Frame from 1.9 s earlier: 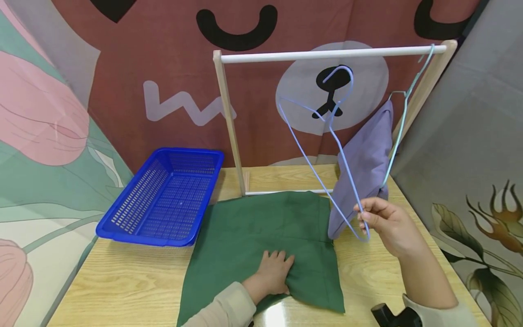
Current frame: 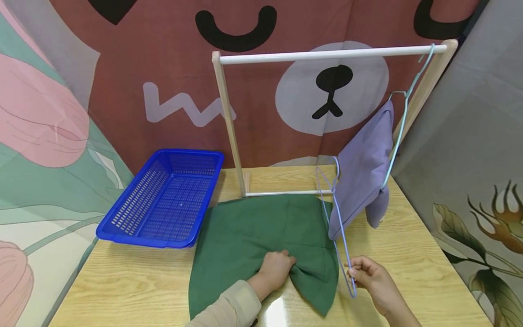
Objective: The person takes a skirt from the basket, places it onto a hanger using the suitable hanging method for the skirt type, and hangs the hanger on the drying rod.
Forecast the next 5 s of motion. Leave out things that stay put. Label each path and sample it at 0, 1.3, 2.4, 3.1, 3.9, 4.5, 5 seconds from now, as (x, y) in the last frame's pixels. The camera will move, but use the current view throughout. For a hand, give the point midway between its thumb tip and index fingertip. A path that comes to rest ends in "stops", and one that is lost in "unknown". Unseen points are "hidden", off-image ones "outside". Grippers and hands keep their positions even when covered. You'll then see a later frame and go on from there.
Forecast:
green skirt: (263, 245) (258, 234) (251, 228) (250, 226) (257, 228) (261, 233) (260, 235)
light blue wire hanger: (336, 218) (337, 228) (337, 235) (325, 239) (320, 239) (315, 238) (313, 238)
left hand: (290, 265) (264, 239) (243, 227) (240, 220) (253, 220) (266, 234) (273, 242)
right hand: (351, 270) (349, 276) (348, 283) (337, 292) (329, 292) (324, 292) (320, 293)

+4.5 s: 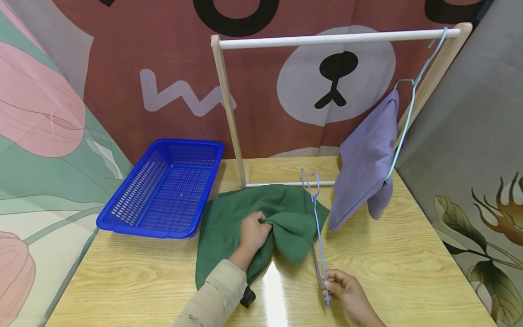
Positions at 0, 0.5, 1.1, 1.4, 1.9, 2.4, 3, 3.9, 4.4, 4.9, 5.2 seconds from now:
green skirt: (261, 225) (261, 227) (262, 232) (263, 232) (264, 232) (264, 235) (265, 238) (267, 253) stops
light blue wire hanger: (316, 231) (314, 230) (314, 231) (314, 231) (314, 230) (312, 232) (309, 233) (300, 234) (295, 234) stops
left hand: (267, 227) (274, 234) (282, 247) (283, 248) (288, 251) (291, 259) (293, 256) (293, 226) (292, 215) (296, 217) (299, 218)
right hand: (325, 283) (321, 284) (319, 285) (317, 284) (317, 283) (315, 284) (313, 286) (311, 286) stops

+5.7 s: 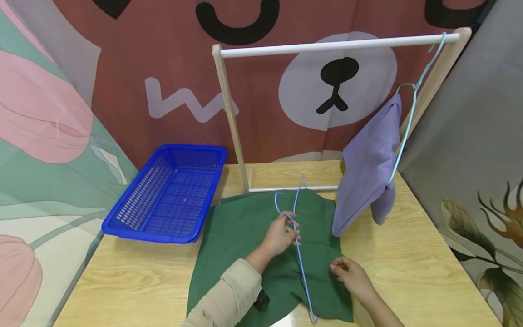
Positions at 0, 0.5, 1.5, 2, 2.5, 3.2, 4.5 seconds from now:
light blue wire hanger: (297, 243) (296, 242) (288, 243) (283, 242) (279, 242) (274, 242) (271, 241)
left hand: (300, 226) (299, 226) (291, 225) (289, 222) (284, 221) (278, 220) (275, 218)
right hand: (333, 266) (344, 252) (339, 253) (339, 248) (337, 248) (339, 250) (349, 259)

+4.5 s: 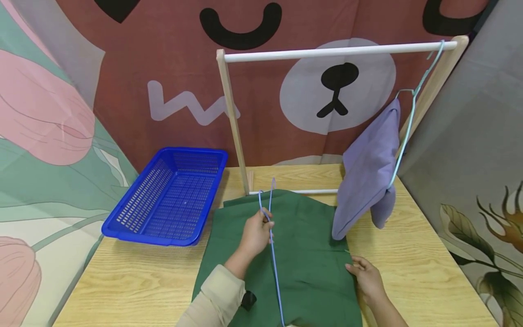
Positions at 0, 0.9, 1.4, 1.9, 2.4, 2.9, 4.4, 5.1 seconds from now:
green skirt: (276, 263) (278, 261) (278, 259) (277, 258) (276, 255) (276, 253) (290, 241) (300, 228)
light blue wire hanger: (272, 244) (276, 239) (276, 237) (278, 234) (279, 230) (281, 228) (306, 178) (313, 160)
left hand: (276, 221) (280, 217) (280, 214) (281, 209) (281, 206) (281, 198) (237, 150) (237, 132)
right hand: (350, 262) (347, 270) (327, 270) (298, 278) (289, 285) (291, 280) (326, 234) (332, 213)

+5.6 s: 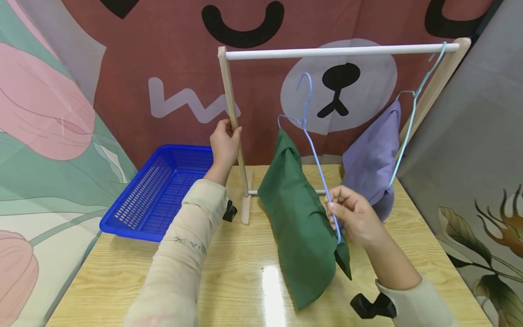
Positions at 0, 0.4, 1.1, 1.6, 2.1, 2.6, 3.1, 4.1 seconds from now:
green skirt: (299, 218) (298, 214) (299, 201) (295, 198) (290, 192) stops
light blue wire hanger: (311, 150) (311, 146) (312, 128) (308, 123) (303, 113) (303, 117) (295, 123) (298, 124)
right hand: (330, 204) (330, 200) (329, 181) (326, 175) (323, 167) (320, 165) (315, 168) (320, 169)

